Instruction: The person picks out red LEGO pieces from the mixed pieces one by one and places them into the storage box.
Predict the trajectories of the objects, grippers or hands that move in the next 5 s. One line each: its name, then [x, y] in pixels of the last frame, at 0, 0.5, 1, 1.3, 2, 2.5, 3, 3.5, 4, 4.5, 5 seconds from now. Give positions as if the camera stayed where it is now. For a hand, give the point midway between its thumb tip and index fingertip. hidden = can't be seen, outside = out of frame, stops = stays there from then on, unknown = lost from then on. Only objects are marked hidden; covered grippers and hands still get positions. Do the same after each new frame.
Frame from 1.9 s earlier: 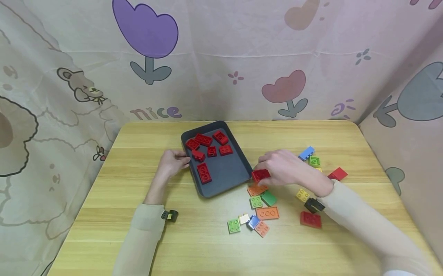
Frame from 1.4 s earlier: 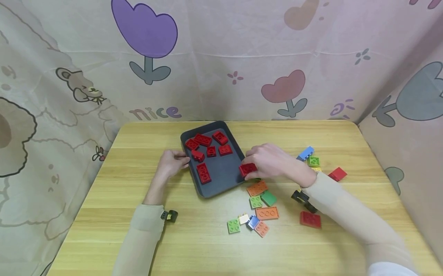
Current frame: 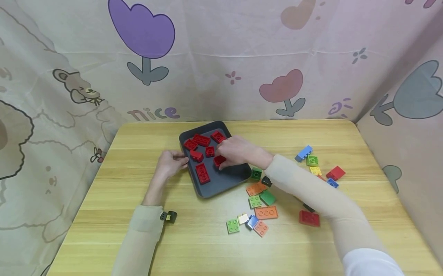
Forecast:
red rectangular LEGO brick: [220, 161] [214, 162] stops
right hand: [213, 165] [209, 167] [209, 167] [208, 168] [207, 169] [204, 169] [206, 168] [215, 167] [227, 167] [243, 163] [262, 160]

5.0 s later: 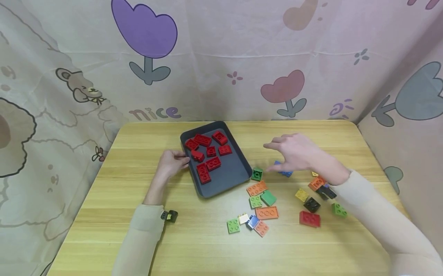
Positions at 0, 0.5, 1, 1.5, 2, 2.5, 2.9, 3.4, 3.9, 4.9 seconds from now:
red rectangular LEGO brick: [310, 219] [310, 219] [310, 219] [310, 219] [310, 219] [310, 219] [309, 218] [309, 218] [309, 217] [303, 210]
right hand: [263, 160] [279, 167] [289, 183] [294, 204] [297, 217] [299, 223] [299, 224] [301, 224] [302, 222] [295, 214]

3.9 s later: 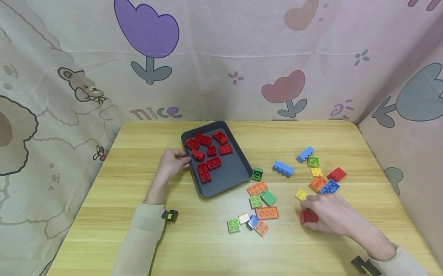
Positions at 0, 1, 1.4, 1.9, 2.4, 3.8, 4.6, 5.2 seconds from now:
red rectangular LEGO brick: [309, 217] [303, 210] [293, 202] [282, 190] [271, 182] [238, 170] [225, 173] [220, 175]
right hand: [302, 222] [295, 214] [286, 206] [275, 194] [264, 186] [233, 175] [218, 176] [215, 180]

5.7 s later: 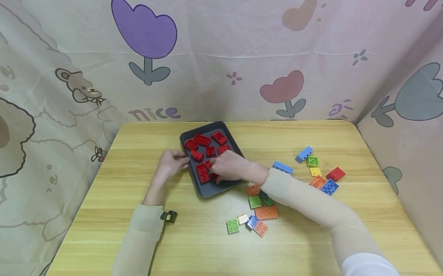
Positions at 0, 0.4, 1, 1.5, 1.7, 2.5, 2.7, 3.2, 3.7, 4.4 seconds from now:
right hand: [210, 182] [209, 181] [208, 180] [213, 176] [216, 172] [241, 164] [248, 163] [271, 158] [299, 158] [326, 165]

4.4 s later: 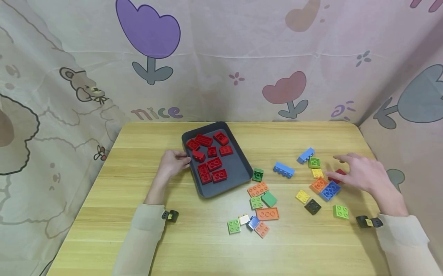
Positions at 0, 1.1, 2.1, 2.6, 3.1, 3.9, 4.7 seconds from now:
smooth red LEGO brick: [339, 174] [340, 175] [342, 170] [332, 163] [318, 158] [292, 155] [270, 154]
right hand: [328, 167] [332, 176] [332, 172] [323, 167] [310, 164] [286, 160] [264, 157]

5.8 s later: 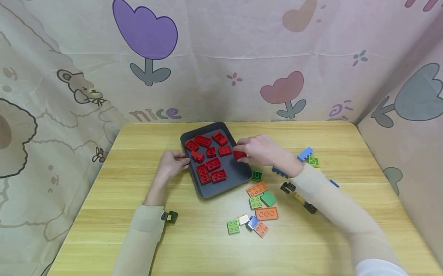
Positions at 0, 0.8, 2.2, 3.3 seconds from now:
smooth red LEGO brick: [240, 155] [230, 160] stops
right hand: [232, 158] [222, 163] [218, 165] [223, 161]

